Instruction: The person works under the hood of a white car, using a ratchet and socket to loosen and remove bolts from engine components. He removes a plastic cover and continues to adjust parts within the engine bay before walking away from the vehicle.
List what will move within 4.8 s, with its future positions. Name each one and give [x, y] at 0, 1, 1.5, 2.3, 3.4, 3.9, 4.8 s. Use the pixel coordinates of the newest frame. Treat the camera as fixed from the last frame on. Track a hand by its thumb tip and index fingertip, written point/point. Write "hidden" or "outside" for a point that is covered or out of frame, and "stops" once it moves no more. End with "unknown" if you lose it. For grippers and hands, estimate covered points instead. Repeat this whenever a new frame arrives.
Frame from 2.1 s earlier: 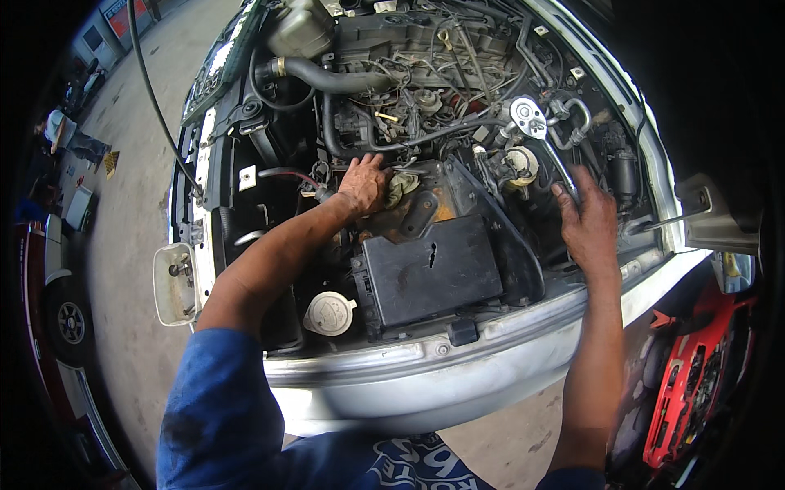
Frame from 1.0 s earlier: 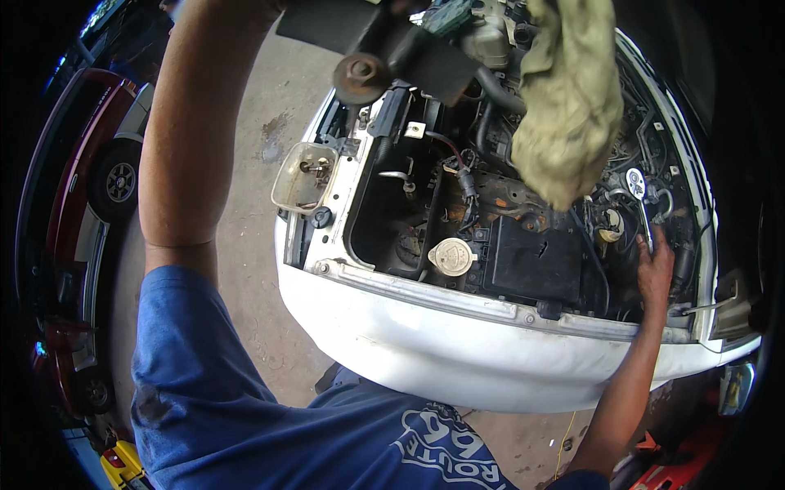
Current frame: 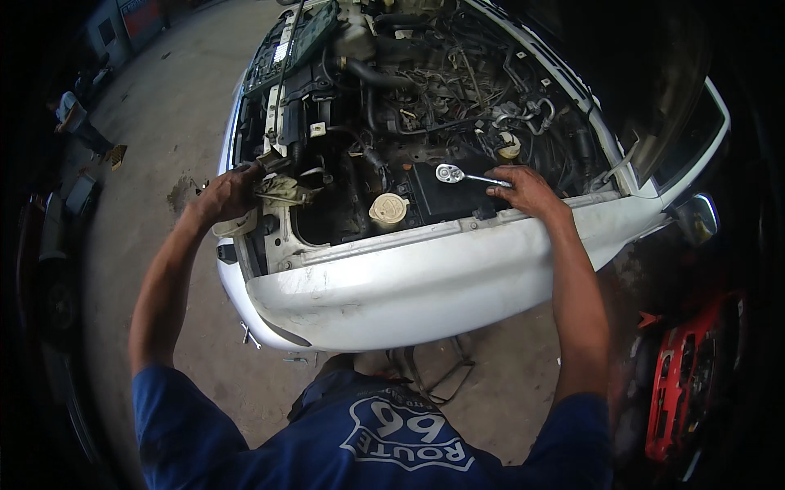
green rag with metal hold-down bracket: [282, 186] [280, 213] [274, 203] [272, 204] [276, 202] [272, 195] [280, 182]
red battery cable with terminal: [364, 145] [364, 145] [366, 148] [363, 143] [369, 145] [349, 143] [335, 186]
left hand: [261, 195]/[267, 171] [258, 234]/[273, 212] [256, 236]/[269, 192] [258, 234]/[269, 200] [260, 233]/[269, 198] [258, 223]/[270, 194] [256, 204]/[264, 182]
right hand: [491, 192]/[490, 175] [494, 177]/[496, 170] [370, 163]/[394, 166] [359, 160]/[376, 153] [368, 136]/[369, 138] [378, 136]/[390, 117] [324, 212]/[325, 173]

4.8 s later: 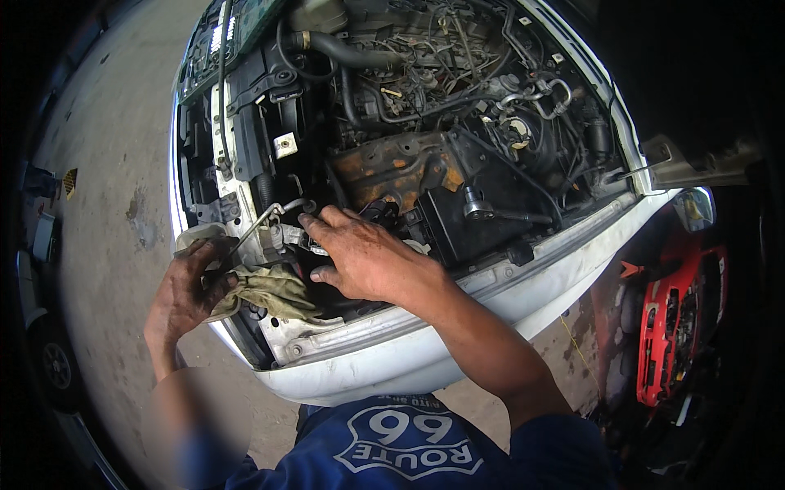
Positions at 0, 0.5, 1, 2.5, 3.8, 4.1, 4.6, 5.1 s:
green rag with metal hold-down bracket: [265, 287] [325, 304] hidden hidden hidden hidden hidden hidden
red battery cable with terminal: [329, 235] [389, 248] hidden hidden hidden hidden hidden hidden
left hand: [232, 281]/[232, 244] [227, 236]/[223, 202] [532, 343]/[554, 319] [584, 293]/[579, 292] [640, 218]/[636, 219] [650, 191]/[649, 190] [650, 187]/[649, 188] [652, 154]/[652, 154]
right hand: [322, 272]/[309, 216] [377, 331]/[377, 277] [478, 443]/[487, 429] [603, 359]/[599, 360] [665, 249]/[663, 249] [662, 240]/[661, 240] [670, 211]/[669, 212] [666, 194]/[665, 195]

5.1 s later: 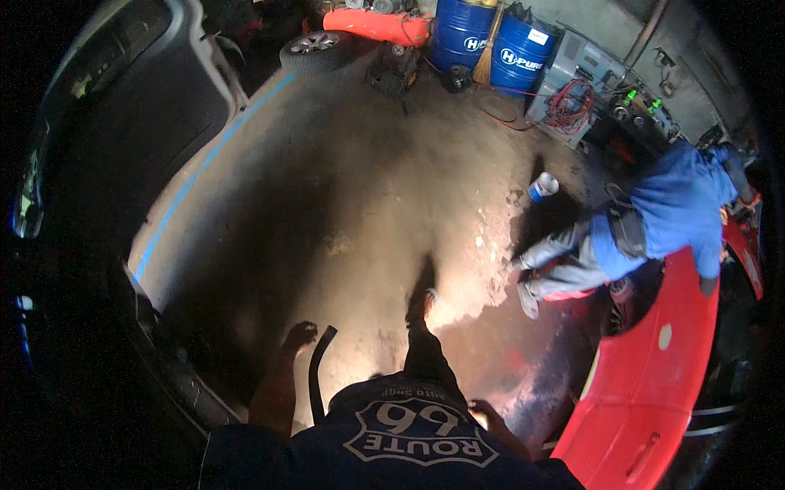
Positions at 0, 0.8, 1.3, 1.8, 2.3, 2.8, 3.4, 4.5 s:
intercooler with silver cover and hose: [391, 73] [391, 73] [391, 73] [391, 73] [388, 74] [384, 76] [361, 98] [354, 103]
left hand: [315, 334]/[317, 330] [352, 182]/[348, 188] [403, 64]/[399, 66] [411, 68]/[407, 73] [408, 70]/[403, 76] [410, 60]/[405, 66] [344, 100]/[339, 107] [403, 114]/[397, 120]
right hand: [465, 401]/[463, 403] [474, 150]/[474, 152] [463, 104]/[465, 109] [423, 62]/[424, 63] [408, 73]/[404, 73] [411, 62]/[409, 69] [408, 76]/[405, 78] [408, 80]/[409, 79]

